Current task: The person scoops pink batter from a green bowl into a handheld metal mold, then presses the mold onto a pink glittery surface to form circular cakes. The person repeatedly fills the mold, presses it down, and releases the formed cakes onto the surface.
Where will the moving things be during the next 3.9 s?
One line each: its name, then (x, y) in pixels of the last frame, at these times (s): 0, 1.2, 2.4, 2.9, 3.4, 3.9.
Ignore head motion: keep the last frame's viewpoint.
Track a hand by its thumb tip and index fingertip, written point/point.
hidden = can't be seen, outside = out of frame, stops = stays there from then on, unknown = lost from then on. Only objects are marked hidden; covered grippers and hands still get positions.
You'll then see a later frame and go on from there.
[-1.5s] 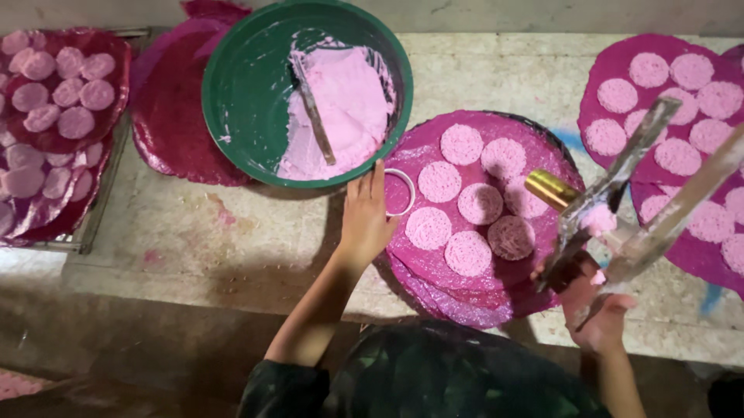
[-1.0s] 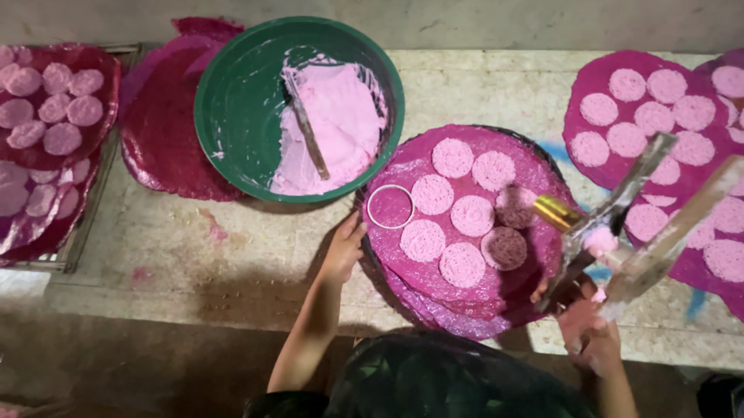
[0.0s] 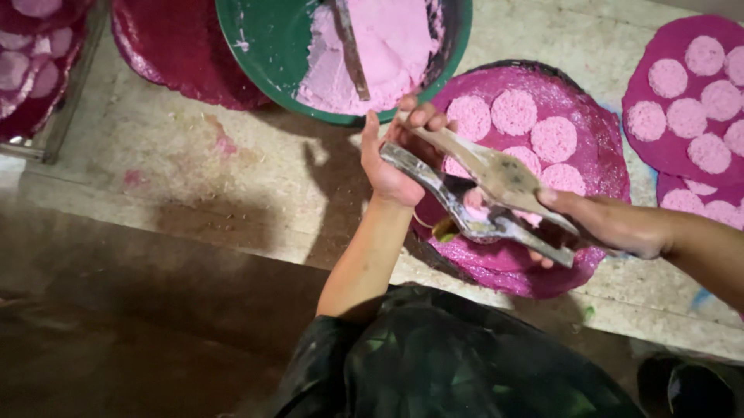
metal dough press with brass nozzle: (488, 197) (457, 183) (590, 202) (631, 226) (690, 248) (636, 307)
white plastic ring: (443, 207) (443, 207) (442, 215) (438, 218) (361, 203) (347, 216)
left hand: (363, 113)/(406, 107) (354, 118)/(375, 127) (428, 237)/(436, 210) (457, 247)/(445, 189) (397, 233)/(370, 173) (416, 192)/(412, 160)
right hand: (540, 196)/(527, 238) (495, 194)/(498, 221) (630, 256)/(576, 212) (679, 282)/(596, 246) (709, 308)/(658, 263) (596, 326)/(624, 356)

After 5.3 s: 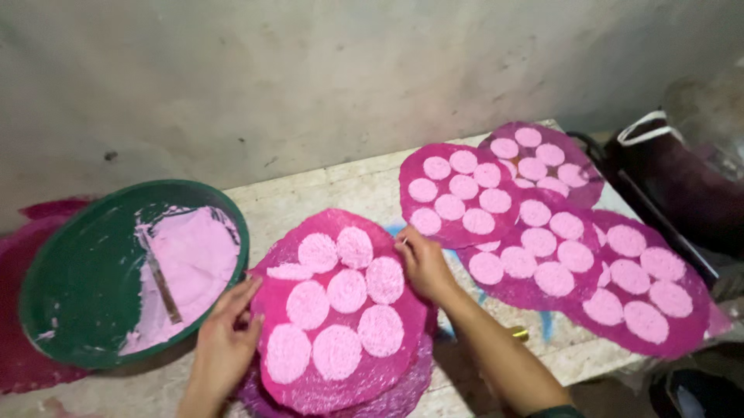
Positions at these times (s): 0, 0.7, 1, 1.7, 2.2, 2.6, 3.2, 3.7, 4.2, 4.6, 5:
metal dough press with brass nozzle: hidden (498, 320) (498, 320) (509, 332) (464, 338) (473, 349) (473, 349) (473, 349) (487, 344) (495, 311) (286, 343)
white plastic ring: outside outside outside (250, 397) outside outside outside outside outside (254, 371) (314, 342)
pink mesh sheet with nine cakes: (339, 311) (458, 182) (433, 191) stops
round tray stacked with glittery pink sheets: (343, 377) (343, 377) (343, 377) (343, 377) (343, 377) (321, 324) (336, 317) (329, 323) (340, 305) stops
left hand: (261, 320)/(258, 281) (398, 183)/(399, 157) (358, 203)/(353, 184) (233, 408)/(218, 398) outside (289, 363)/(238, 331) (274, 363)/(218, 334) (262, 362)/(215, 336) (210, 415)/(207, 411) (228, 377)/(224, 371) (238, 307)/(262, 279)
right hand: (398, 244)/(401, 241) (514, 136)/(514, 134) (504, 156)/(510, 148) (519, 367)/(547, 330) (442, 354)/(465, 329) (295, 317)/(300, 284) (310, 281)/(313, 259) (319, 258)/(325, 231) (482, 372)/(505, 353) (502, 360)/(499, 365) (367, 338)/(375, 383)

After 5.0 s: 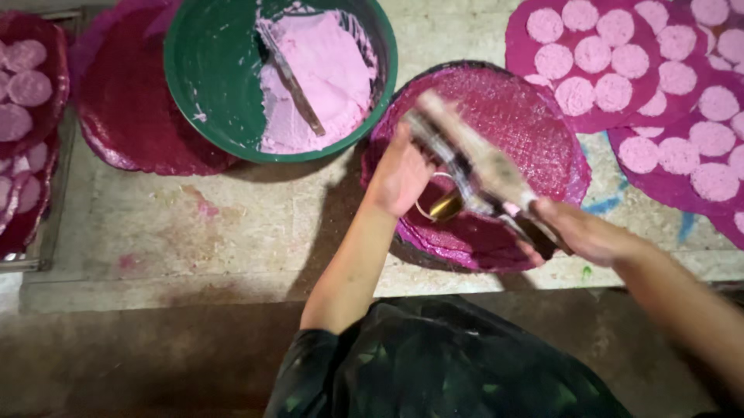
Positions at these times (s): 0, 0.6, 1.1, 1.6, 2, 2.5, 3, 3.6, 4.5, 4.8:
metal dough press with brass nozzle: (486, 183) (447, 181) (448, 161) (490, 160) (571, 158) (638, 185) (631, 185) (627, 176) (503, 242) (374, 324)
left hand: (417, 138)/(433, 115) (360, 129)/(369, 145) (364, 112)/(374, 130) (398, 118)/(412, 123) (422, 219)/(450, 213) (430, 208)/(435, 201) (430, 218)/(448, 206) (437, 217)/(455, 198) (474, 235)/(489, 196) (369, 359)/(403, 313)
right hand: (538, 201)/(522, 245) (478, 172)/(504, 212) (480, 159)/(489, 180) (533, 155)/(539, 182) (625, 179)/(579, 212) (681, 229)/(608, 232) (672, 226)/(602, 230) (666, 213)/(607, 227) (536, 266)/(531, 228) (439, 320)/(417, 243)

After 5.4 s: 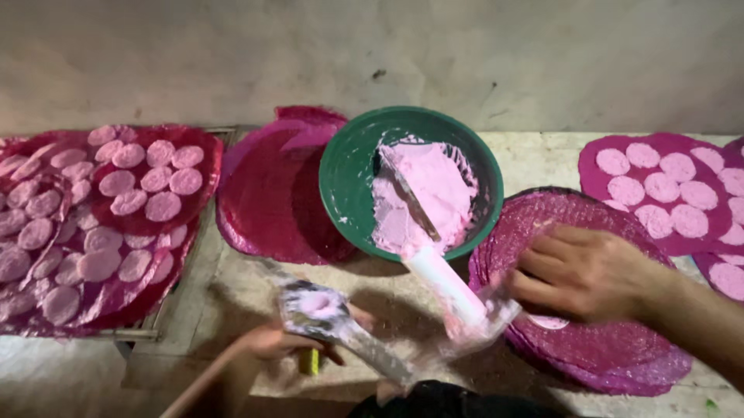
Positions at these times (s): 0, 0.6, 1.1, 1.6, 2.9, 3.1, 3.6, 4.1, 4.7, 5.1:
metal dough press with brass nozzle: (360, 316) (303, 159) (305, 148) (293, 147) (332, 206) (320, 213) (342, 229) (361, 265) (367, 271) (353, 250)
long wooden-handled spatula: (409, 197) (412, 184) (453, 173) (403, 167) (400, 252) (422, 254) (450, 252) (488, 277) (493, 286) (479, 274)
left hand: (330, 350)/(354, 325) (323, 182)/(321, 176) (324, 171)/(321, 164) (313, 163)/(309, 156) (347, 219)/(322, 195) (348, 224)/(336, 196) (355, 242)/(315, 203) (372, 285)/(361, 248) (381, 288)/(375, 247) (361, 260)/(359, 231)
right hand: (512, 293)/(506, 285) (414, 192)/(415, 185) (450, 181)/(441, 176) (397, 177)/(385, 170) (399, 274)/(381, 244) (426, 273)/(414, 246) (457, 266)/(454, 259) (474, 302)/(460, 284) (471, 308)/(478, 290) (469, 302)/(445, 271)

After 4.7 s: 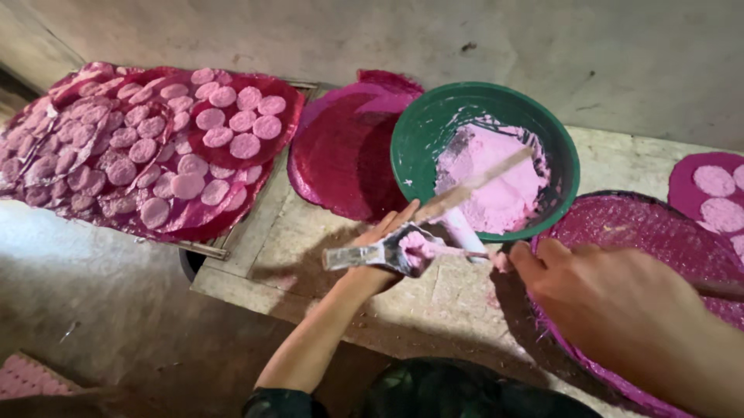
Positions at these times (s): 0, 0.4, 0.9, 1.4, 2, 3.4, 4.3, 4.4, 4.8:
metal dough press with brass nozzle: (413, 238) (403, 214) (402, 184) (403, 191) (416, 182) (477, 283) (730, 312) (731, 307) (689, 288)
long wooden-handled spatula: (546, 267) (532, 255) (487, 244) (533, 173) (516, 187) (506, 167) stops
left hand: (424, 256)/(424, 215) (411, 223)/(411, 197) (421, 201)/(411, 161) (399, 231)/(402, 206) (417, 228)/(421, 203) (455, 310)/(459, 285) (637, 206)/(693, 197) (629, 205)/(666, 210) (582, 209)/(610, 216)
right hand: (525, 278)/(533, 263) (522, 273)/(500, 241) (489, 258)/(485, 237) (545, 188)/(534, 158) (527, 200)/(516, 178) (537, 282)/(534, 220) outside/(716, 367) outside/(741, 363) (740, 307)/(725, 355)

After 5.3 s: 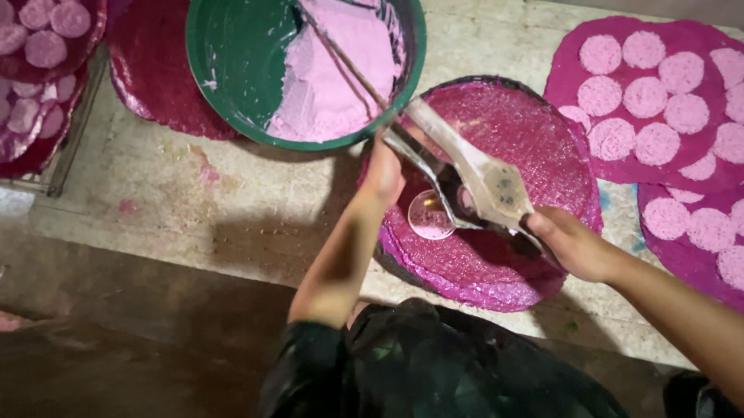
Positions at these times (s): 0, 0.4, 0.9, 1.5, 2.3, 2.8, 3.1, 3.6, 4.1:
metal dough press with brass nozzle: (479, 195) (524, 189) (627, 240) (640, 249) (627, 251) (529, 214) (474, 206) (444, 180) (445, 167)
white plastic ring: (432, 215) (432, 215) (439, 215) (447, 185) (440, 182) (429, 197) stops
left hand: (386, 120)/(440, 131) (416, 223)/(426, 207) (443, 248)/(432, 182) (447, 223)/(432, 154) (424, 215)/(432, 195) (427, 194)/(421, 143) (371, 104)/(405, 117) (351, 112)/(368, 120) (358, 93)/(373, 103)
right hand: (533, 216)/(517, 245) (567, 239)/(520, 225) (643, 311)/(584, 256) (650, 320)/(597, 262) (633, 318)/(586, 259) (567, 262)/(525, 245) (523, 212)/(498, 254) (476, 189)/(491, 229) (477, 183)/(480, 194)

